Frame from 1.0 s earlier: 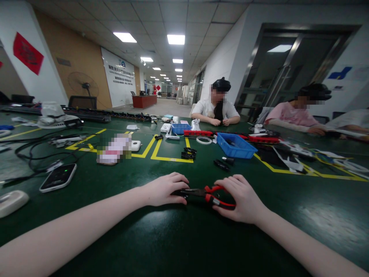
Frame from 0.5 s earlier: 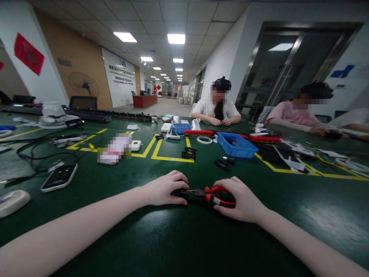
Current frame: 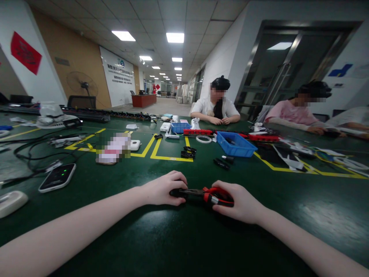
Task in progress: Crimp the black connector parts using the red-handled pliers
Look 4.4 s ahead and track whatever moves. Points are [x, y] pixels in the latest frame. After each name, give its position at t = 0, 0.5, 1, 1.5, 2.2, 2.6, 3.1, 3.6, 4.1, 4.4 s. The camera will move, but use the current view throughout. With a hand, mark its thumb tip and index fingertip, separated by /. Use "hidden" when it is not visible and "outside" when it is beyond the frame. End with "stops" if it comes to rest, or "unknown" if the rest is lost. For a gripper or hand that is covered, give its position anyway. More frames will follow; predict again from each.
red-handled pliers: [209, 195] [209, 194] [209, 193] [207, 193] [208, 193] [210, 187] stops
left hand: [183, 202]/[187, 193] [184, 199]/[188, 192] [185, 200]/[188, 192] [186, 207]/[179, 195] [179, 205]/[185, 193] [184, 194]/[185, 189] [185, 194]/[186, 187] [185, 201]/[187, 188] [186, 197]/[185, 190] [186, 197]/[183, 189]
right hand: [212, 207]/[211, 194] [212, 205]/[212, 194] [214, 205]/[211, 184] [213, 201]/[208, 182] [212, 200]/[209, 181] [213, 196]/[210, 176] stops

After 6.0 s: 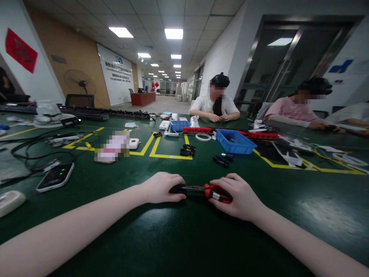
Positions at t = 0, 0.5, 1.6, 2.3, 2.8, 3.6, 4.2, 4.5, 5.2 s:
left hand: [184, 198]/[184, 188] [184, 199]/[184, 187] [185, 199]/[187, 188] [185, 199]/[186, 189] [185, 198]/[188, 188] [184, 196]/[188, 185] [184, 195]/[189, 180] [184, 195]/[186, 176] [184, 196]/[184, 186]

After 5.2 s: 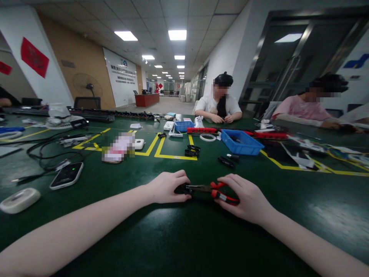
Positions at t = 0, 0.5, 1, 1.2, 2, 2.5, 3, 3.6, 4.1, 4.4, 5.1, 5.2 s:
red-handled pliers: [215, 191] [215, 193] [215, 192] [215, 191] [215, 189] [215, 190] [215, 190] [213, 188] [213, 189] [209, 186] [202, 184] [204, 185]
black connector part: [182, 189] [183, 191] [182, 191] [182, 190] [183, 187] [183, 188] [184, 188] [184, 189] [185, 192] [188, 194] stops
left hand: [189, 197]/[190, 187] [188, 198]/[187, 191] [190, 201]/[187, 190] [190, 199]/[187, 188] [191, 195]/[184, 188] [191, 198]/[185, 187] [191, 196]/[186, 189] [191, 200]/[187, 190] [192, 203]/[193, 190] [193, 204]/[193, 189] [193, 201]/[187, 192] [193, 204]/[186, 194]
right hand: [218, 197]/[218, 182] [218, 199]/[217, 183] [218, 198]/[218, 183] [218, 197]/[218, 183] [219, 196]/[218, 182] [218, 198]/[217, 186] [219, 198]/[217, 187] [217, 197]/[210, 178] [218, 197]/[209, 182] [213, 188]/[205, 182] [195, 194]/[197, 182] [199, 195]/[198, 183]

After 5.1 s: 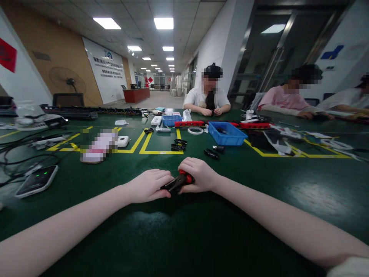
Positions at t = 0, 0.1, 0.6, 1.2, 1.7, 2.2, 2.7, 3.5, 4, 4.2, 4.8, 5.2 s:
red-handled pliers: [185, 177] [186, 177] [184, 179] [182, 175] [183, 180] [184, 176] [184, 177] [184, 174] [185, 172] [184, 173] [190, 173] [193, 166]
black connector part: [170, 186] [171, 187] [168, 192] [164, 187] [164, 192] [165, 194] [164, 194] [164, 188] [165, 183] stops
left hand: [174, 195]/[171, 186] [173, 197]/[170, 188] [174, 208]/[172, 189] [174, 200]/[167, 189] [172, 202]/[168, 191] [172, 204]/[166, 192] [172, 204]/[167, 191] [171, 198]/[167, 188] [171, 187]/[165, 186] [172, 186]/[167, 185] [173, 189]/[171, 186] [173, 187]/[174, 184]
right hand: [178, 187]/[181, 175] [181, 187]/[181, 176] [181, 181]/[184, 179] [179, 177]/[183, 175] [180, 178]/[184, 178] [181, 176]/[185, 176] [182, 173]/[184, 176] [186, 169]/[179, 164] [184, 166]/[181, 166] [184, 167]/[181, 167] [187, 160]/[188, 165] [191, 154]/[192, 161]

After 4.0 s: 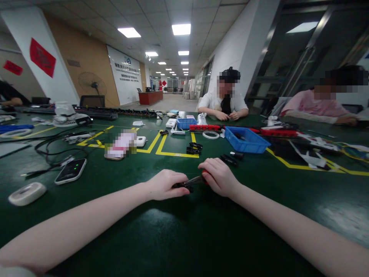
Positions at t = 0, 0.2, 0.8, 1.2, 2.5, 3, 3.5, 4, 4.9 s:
red-handled pliers: [203, 178] [203, 178] [208, 179] [210, 172] [210, 169] [211, 169] [209, 172] stops
black connector part: [229, 161] [229, 161] [229, 161] hidden [178, 174] [178, 175] [181, 177] stops
left hand: [190, 191]/[182, 190] [190, 190]/[184, 189] [191, 194]/[188, 191] [190, 192]/[191, 188] [185, 177]/[185, 177] [185, 177]/[187, 177] [187, 181]/[188, 177] stops
right hand: [203, 172]/[199, 171] [203, 172]/[199, 171] [206, 165]/[205, 171] [209, 159]/[209, 167] [208, 175]/[208, 163] [208, 175]/[210, 163] [206, 177]/[208, 165] [206, 178]/[209, 168] [205, 177]/[208, 170]

